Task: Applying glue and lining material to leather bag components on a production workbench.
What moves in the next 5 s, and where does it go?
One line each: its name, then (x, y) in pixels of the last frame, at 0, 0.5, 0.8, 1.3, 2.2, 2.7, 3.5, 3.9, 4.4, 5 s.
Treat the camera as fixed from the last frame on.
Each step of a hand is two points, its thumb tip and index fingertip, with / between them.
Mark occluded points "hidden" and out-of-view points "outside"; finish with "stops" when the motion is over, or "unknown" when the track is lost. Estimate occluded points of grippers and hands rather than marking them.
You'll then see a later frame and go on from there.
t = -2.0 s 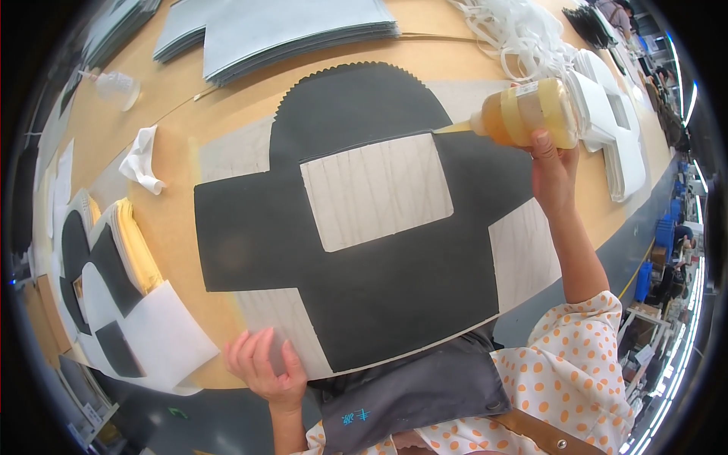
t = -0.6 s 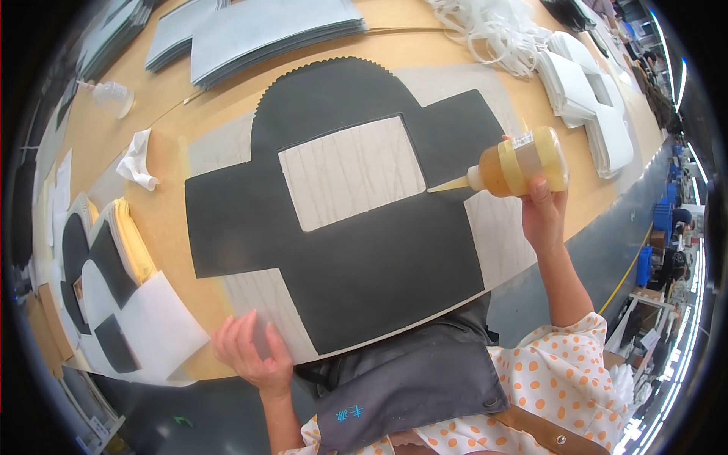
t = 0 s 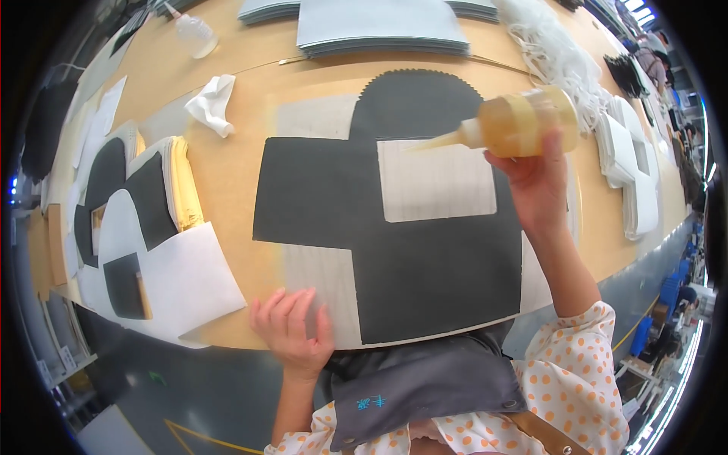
squeeze bottle of amber glue: (521, 123) (466, 107) (468, 119) (472, 144) (506, 214) (553, 222) (523, 102) (352, 85) (342, 93) (327, 148)
left hand: (318, 308)/(309, 293) (322, 311)/(315, 297) (323, 311)/(316, 298) (323, 310)/(316, 296) (321, 309)/(313, 295) (311, 308)/(302, 292) (327, 309)/(313, 294) (335, 313)/(327, 300) (339, 317)/(334, 304) (338, 317)/(333, 303)
right hand: (565, 129)/(522, 107) (488, 103)/(467, 89) (489, 115)/(466, 99) (494, 144)/(473, 120) (514, 257)/(528, 168) (558, 258)/(575, 186) (568, 110)/(516, 82) (365, 70)/(352, 69) (349, 78)/(345, 75) (334, 138)/(329, 125)

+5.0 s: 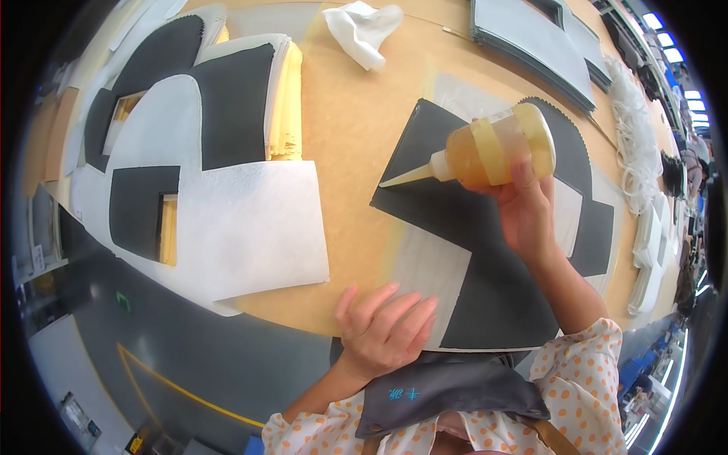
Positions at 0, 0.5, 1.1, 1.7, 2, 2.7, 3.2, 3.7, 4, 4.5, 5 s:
squeeze bottle of amber glue: (496, 149) (497, 186) (542, 238) (566, 265) (565, 258) (553, 289) (548, 286) (531, 320) (529, 345) (554, 361) (574, 367)
left hand: (421, 314)/(430, 301) (425, 312)/(430, 300) (420, 309)/(428, 296) (420, 305)/(424, 292) (417, 304)/(421, 292) (414, 300)/(417, 288) (413, 297)/(419, 285) (410, 294)/(415, 282) unknown
right hand: (525, 150)/(496, 125) (507, 231)/(518, 137) (541, 290)/(568, 187) (565, 308)/(588, 227) (582, 286)/(583, 221) (569, 315)/(566, 249) (568, 309)/(565, 249) (543, 349)/(544, 283) (520, 384)/(549, 310) (537, 399)/(576, 337) (559, 396)/(591, 348)

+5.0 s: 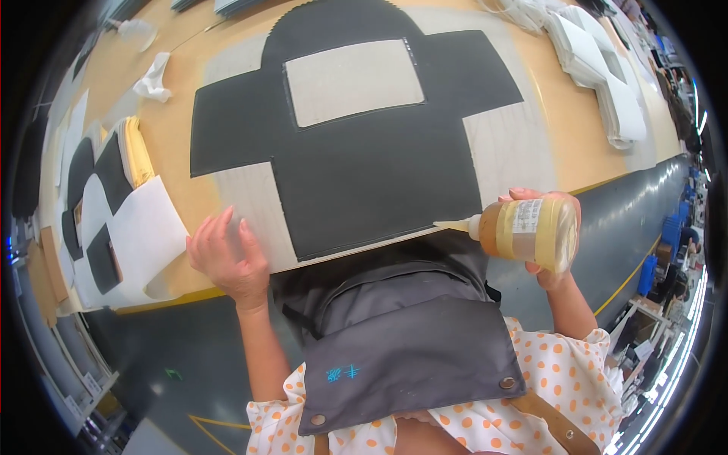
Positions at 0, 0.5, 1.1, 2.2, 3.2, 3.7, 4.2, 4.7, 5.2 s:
squeeze bottle of amber glue: (527, 230) (549, 227) (603, 101) (565, 95) (569, 143) (547, 145) (533, 145) (540, 178) (544, 212)
left hand: (243, 224)/(231, 210) (235, 223)/(225, 208) (232, 238)/(223, 223) (227, 244)/(220, 229) (227, 237)/(219, 223) (228, 239)/(219, 223) (229, 238)/(221, 224) (230, 234)/(222, 219) (230, 227)/(221, 212)
right hand: (522, 279)/(543, 194) (556, 263)/(576, 197) (630, 108)/(604, 78) (576, 87)/(583, 73) (594, 139)/(590, 121) (577, 140)/(565, 115) (559, 143)/(557, 105) (563, 189)/(565, 136) (572, 230)/(570, 169)

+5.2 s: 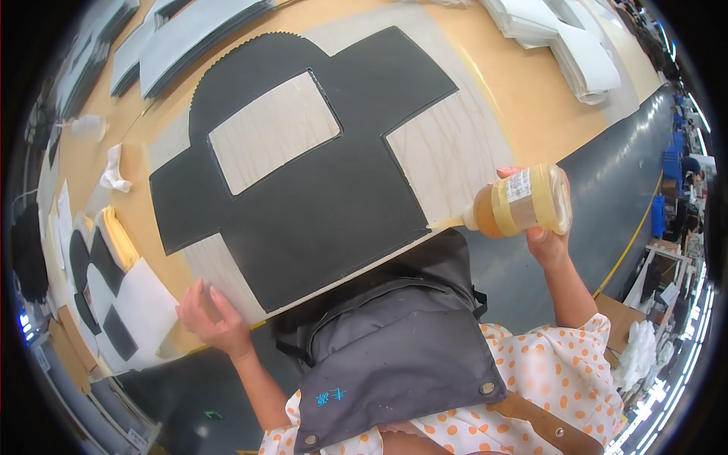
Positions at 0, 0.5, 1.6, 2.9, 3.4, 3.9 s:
squeeze bottle of amber glue: (519, 202) (562, 73) (551, 77) hidden hidden (573, 106)
white lining sheet with rectangular cutout: (136, 322) (136, 322) (136, 322) (177, 298) (158, 325) (120, 407)
left hand: (211, 291)/(200, 281) (216, 298)/(205, 287) (215, 303)/(204, 292) (121, 347)/(126, 346) (89, 378)/(88, 375) unknown
right hand: (536, 236)/(530, 157) (597, 76)/(557, 45) (573, 62)/(547, 44) unknown

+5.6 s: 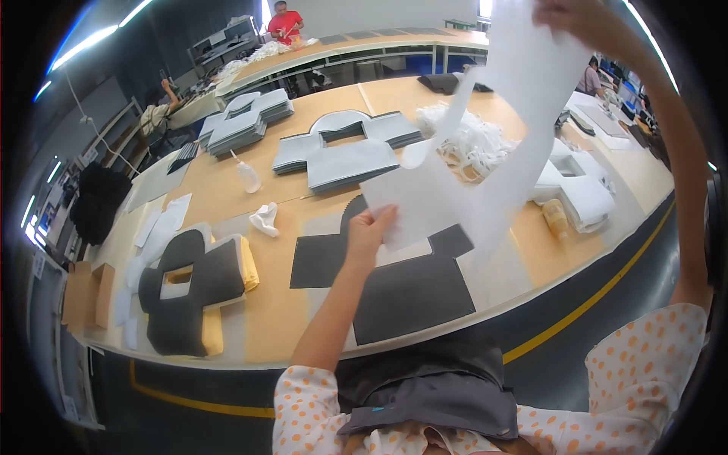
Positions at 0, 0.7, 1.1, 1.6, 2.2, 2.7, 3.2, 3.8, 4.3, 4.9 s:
white lining sheet with rectangular cutout: (500, 188) (405, 183) (423, 269) (417, 282) (413, 278) (411, 266) (407, 255) stops
left hand: (393, 207)/(396, 209) (262, 170)/(262, 167) (279, 231)/(277, 225) (289, 244)/(283, 241) (307, 235)/(301, 234) (308, 234)/(307, 235) (309, 225)/(309, 225) stops
right hand: (548, 27)/(547, 36) (518, 98)/(515, 97) (528, 148)/(524, 149) (509, 165)/(513, 166) (486, 172)/(488, 172) (482, 170)/(484, 170) (475, 164)/(479, 166) stops

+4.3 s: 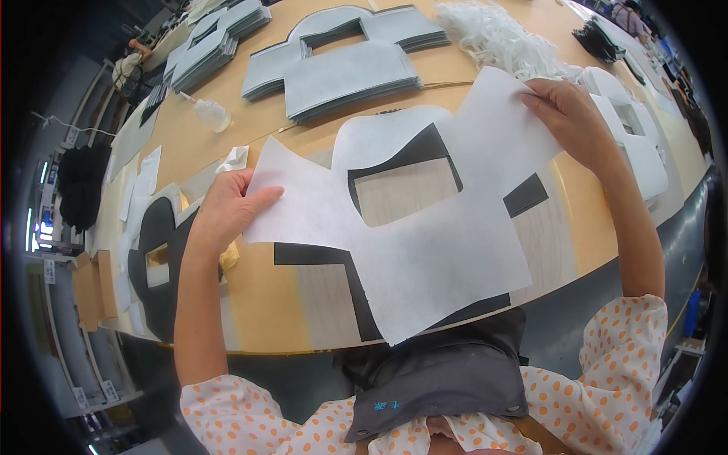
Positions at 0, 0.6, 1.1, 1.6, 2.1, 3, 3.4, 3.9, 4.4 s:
white lining sheet with rectangular cutout: (420, 231) (422, 234) (424, 237) (426, 242) stops
left hand: (277, 191)/(280, 188) (281, 193)/(283, 192) (285, 199)/(286, 198) (285, 208)/(287, 207) (284, 218)/(285, 215) (286, 225)/(279, 209) (358, 261)/(348, 220) (431, 297)/(430, 257) (431, 296)/(430, 258)
right hand: (527, 96)/(529, 97) (528, 101)/(530, 104) (530, 114)/(539, 119) (532, 130)/(535, 133) (531, 139)/(532, 139) (530, 156)/(531, 163) (523, 183)/(527, 152) (458, 280)/(448, 248) (458, 277)/(448, 248)

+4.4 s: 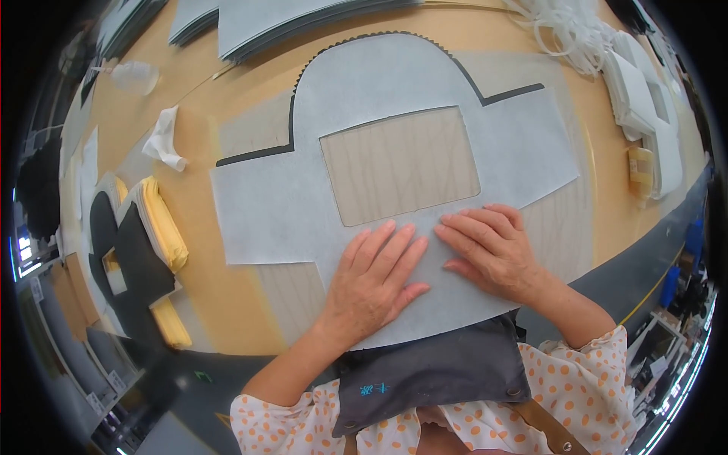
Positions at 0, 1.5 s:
left hand: (421, 285)/(421, 242) (390, 159)/(378, 116)
right hand: (454, 261)/(446, 231) (430, 146)/(415, 106)

